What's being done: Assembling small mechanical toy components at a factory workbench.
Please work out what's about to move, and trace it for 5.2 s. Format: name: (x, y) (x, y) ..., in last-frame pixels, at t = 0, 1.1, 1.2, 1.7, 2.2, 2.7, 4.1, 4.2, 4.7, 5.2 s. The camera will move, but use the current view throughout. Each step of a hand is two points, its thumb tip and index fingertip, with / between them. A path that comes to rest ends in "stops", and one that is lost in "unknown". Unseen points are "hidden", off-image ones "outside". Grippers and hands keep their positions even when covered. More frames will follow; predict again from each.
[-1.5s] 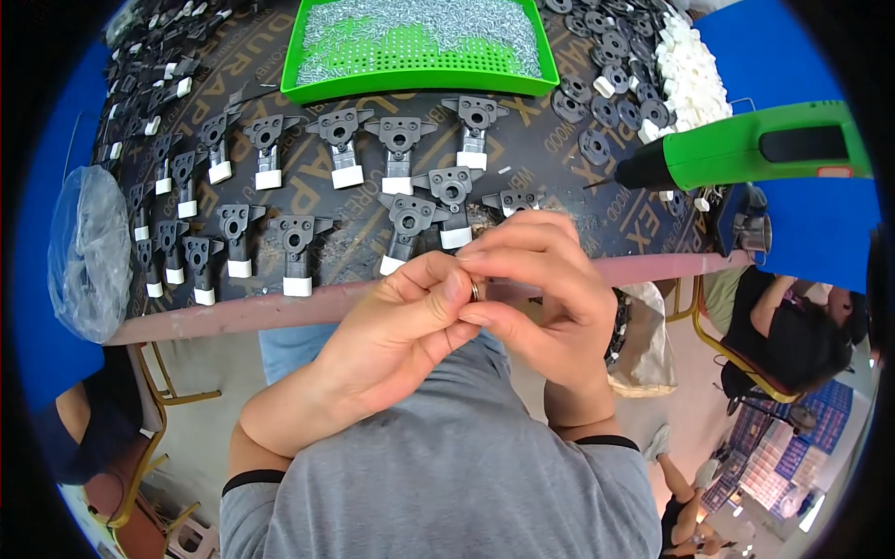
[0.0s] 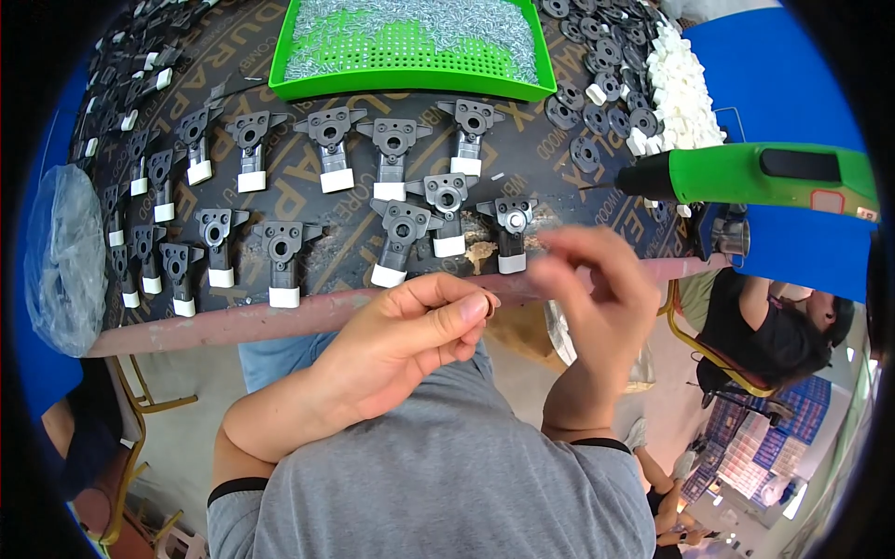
small metal bearing: hidden (401, 307) (402, 308) (387, 293) (385, 296) (385, 299) (453, 121) stops
small metal bearing: hidden hidden hidden hidden hidden hidden (370, 302) (366, 304) (367, 281) (368, 281)
left hand: (464, 302)/(487, 303) (428, 310)/(460, 332) (429, 312)/(460, 333) (415, 303)/(453, 275) (416, 306)/(451, 274) (420, 315)/(454, 292) (292, 221)/(421, 226) (296, 226)/(414, 224) (351, 275)/(383, 237) (351, 282)/(375, 217)
right hand: (523, 270)/(539, 239) (432, 308)/(420, 273) (433, 315)/(421, 280) (421, 306)/(418, 287) (417, 305)/(412, 286) (420, 298)/(413, 282) (394, 285)/(379, 261) (398, 272)/(383, 253) (427, 154)/(414, 144) (387, 293)/(379, 265)

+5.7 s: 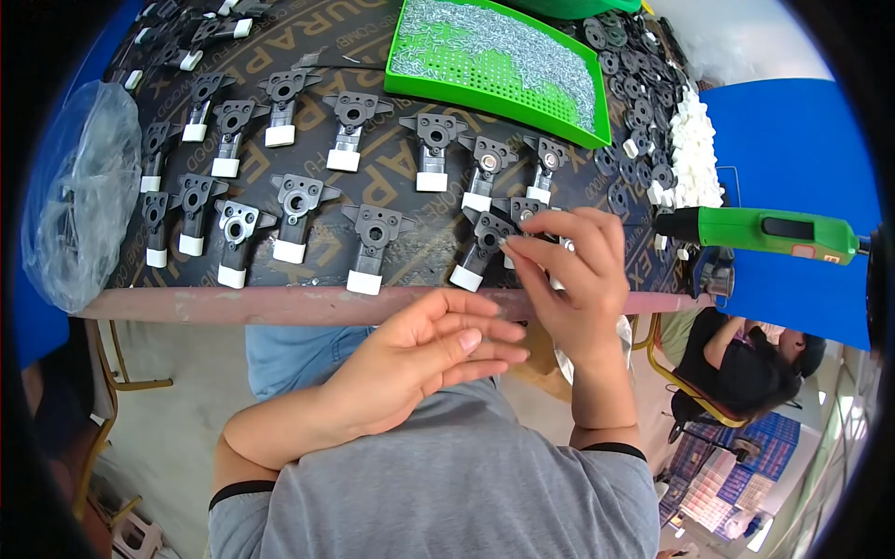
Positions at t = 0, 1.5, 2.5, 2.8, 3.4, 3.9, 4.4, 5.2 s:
small metal bearing: hidden (450, 137) (419, 133) (419, 133) (419, 133) (419, 133) hidden hidden
small metal bearing: hidden hidden (367, 314) (366, 317) (397, 257) (347, 231) stops
small metal bearing: hidden hidden hidden hidden (361, 317) (346, 297) (379, 104) (305, 111)
left hand: (474, 333)/(498, 306) (357, 267)/(442, 261) (307, 264)/(394, 248) (349, 316)/(386, 291) (336, 312)/(360, 307) (326, 297)/(344, 285) (308, 281)/(328, 243) (270, 270)/(306, 259)
right hand: (523, 258)/(523, 245) (461, 131)/(470, 122) (396, 317)/(388, 294) (394, 319)/(387, 301) (421, 280)/(412, 264) (388, 291)/(385, 263) (383, 103)/(398, 94) (304, 299)/(286, 254)

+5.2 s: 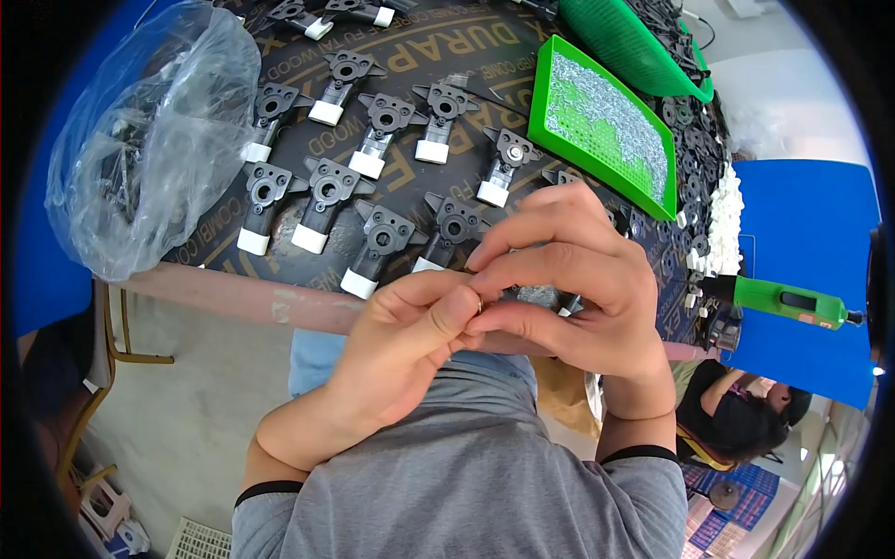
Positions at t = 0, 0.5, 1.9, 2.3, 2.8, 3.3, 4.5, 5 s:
small metal bearing: (478, 300) (483, 309) (445, 107) (412, 99) (412, 99) hidden hidden hidden
small metal bearing: hidden hidden (378, 283) (368, 262) (427, 172) (387, 116) hidden hidden
left hand: (450, 295)/(484, 290) (465, 316)/(485, 294) (309, 239)/(381, 183) (241, 217)/(354, 146) (169, 173)/(202, 105) (180, 132)/(185, 108) (196, 121)/(198, 91) (88, 281)/(72, 236)
right hand: (484, 327)/(486, 286) (492, 319)/(496, 286) (466, 118)/(465, 104) (409, 279)/(392, 247) (439, 167)/(441, 143) (411, 133)/(396, 119) (279, 142)/(272, 101) (397, 411)/(384, 404)

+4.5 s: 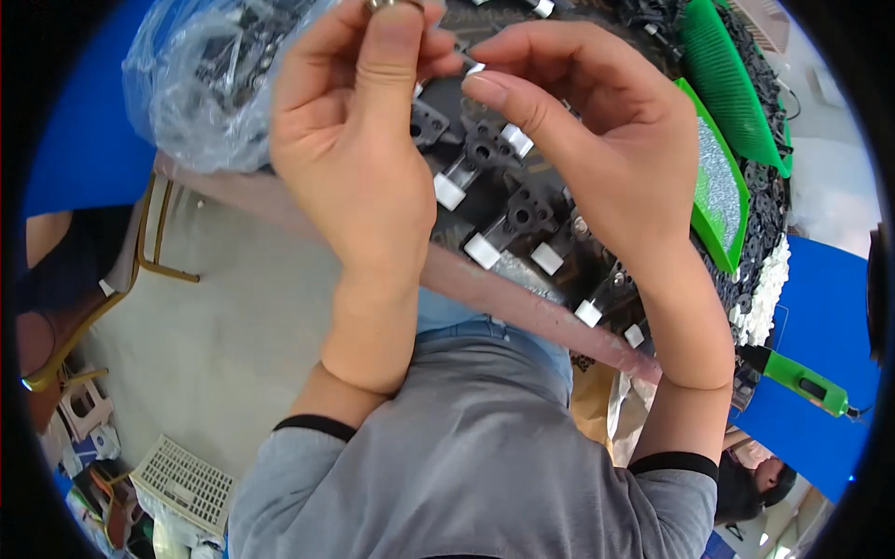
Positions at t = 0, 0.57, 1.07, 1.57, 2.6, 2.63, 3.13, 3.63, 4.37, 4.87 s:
small metal bearing: hidden hidden hidden (386, 355) (499, 50) (499, 49) (512, 48) stops
small metal bearing: hidden hidden hidden hidden (458, 192) (459, 188) (438, 126) (436, 56) stops
small metal bearing: hidden hidden hidden hidden hidden hidden hidden (369, 132) (457, 96) (490, 160)
left hand: (404, 27)/outside (186, 153)/(191, 83) unknown
right hand: (486, 90)/(490, 49) (457, 384)/(444, 375) (422, 384)/(411, 371) (409, 371)/(407, 360) (511, 42)/(516, 39) (511, 40)/(516, 36) (470, 136)/(472, 128) (454, 64)/(450, 52) (463, 103)/(469, 93) (510, 162)/(497, 142)

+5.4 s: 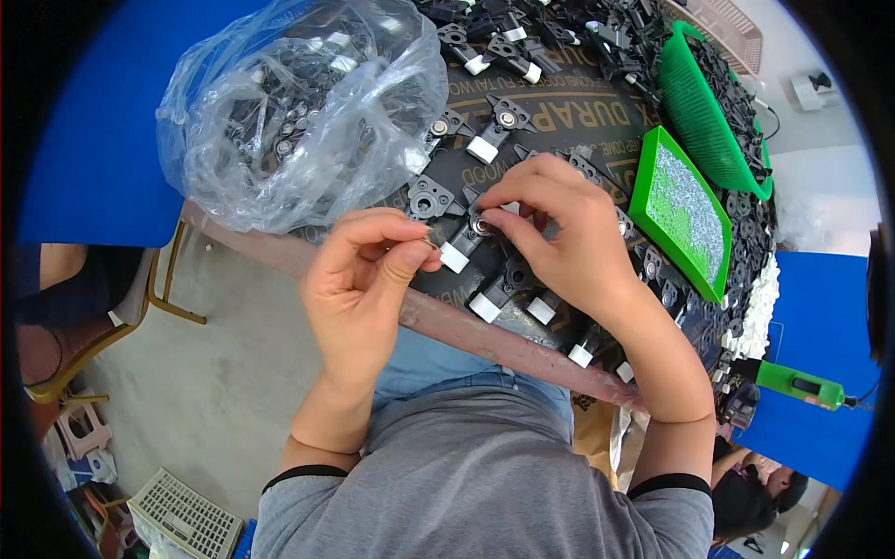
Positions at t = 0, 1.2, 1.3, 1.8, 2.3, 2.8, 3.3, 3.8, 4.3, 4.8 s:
small metal bearing: (432, 242) (419, 199) (419, 201) hidden hidden hidden hidden hidden hidden hidden
left hand: (420, 249)/(414, 228) (416, 222)/(426, 201) (416, 226)/(426, 203) (397, 219)/(408, 176) (341, 195)/(344, 156) (301, 196)/(303, 170) (299, 195)/(299, 169) (309, 183)/(308, 156) (683, 338)/(717, 338) (647, 422)/(674, 419)
right hand: (497, 218)/(489, 200) (553, 342)/(562, 324) (565, 344)/(576, 328) (766, 425)/(770, 420) (731, 280)/(757, 271) (705, 202)/(705, 183) (706, 281)/(704, 262) (700, 321)/(710, 296) (706, 243)/(716, 224) (699, 357)/(708, 344)

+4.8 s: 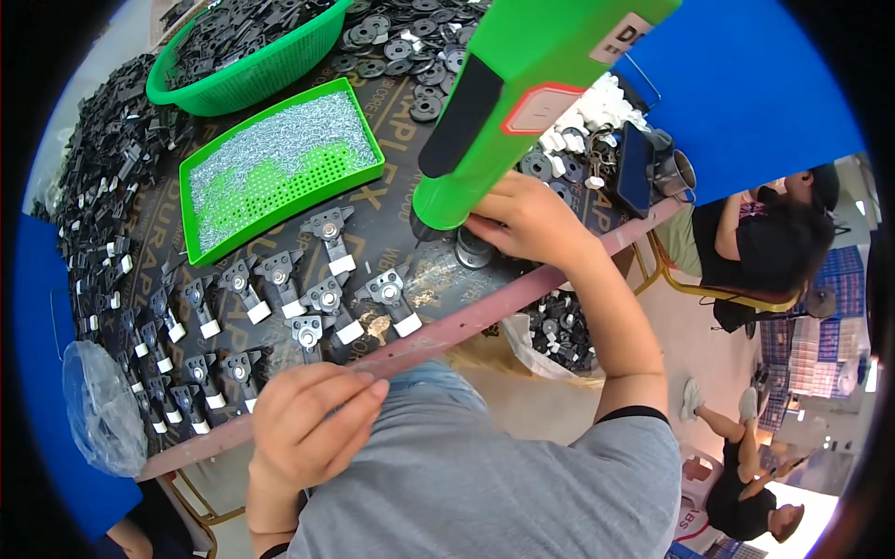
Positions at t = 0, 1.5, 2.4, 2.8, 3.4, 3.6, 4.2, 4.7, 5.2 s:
bunch of black plastic discs: (482, 238) (565, 209) (457, 348) (366, 387) (349, 368) (349, 366) (354, 402) (330, 390) (344, 409)
black plastic disc: hidden hidden (483, 353) (393, 394) (370, 372) (372, 369) (395, 297) (359, 302) hidden
black plastic disc: hidden hidden (466, 346) (376, 388) (357, 366) (355, 364) (358, 398) (333, 389) (344, 302)
left hand: (366, 408)/(379, 389) (478, 284)/(505, 267) (425, 294)/(478, 284) (328, 344)/(393, 327) (313, 328)/(367, 311) (313, 327)/(364, 311) (326, 360)/(373, 351) (295, 355)/(345, 335) (316, 368)/(366, 353)
right hand: (468, 221)/(457, 199) (593, 166)/(563, 158) (519, 238)/(529, 230) (517, 166)/(519, 163) (736, 212)/(709, 202) (405, 424)/(381, 338) (424, 314)/(396, 266) (391, 390)/(352, 319) (364, 337)/(334, 270)

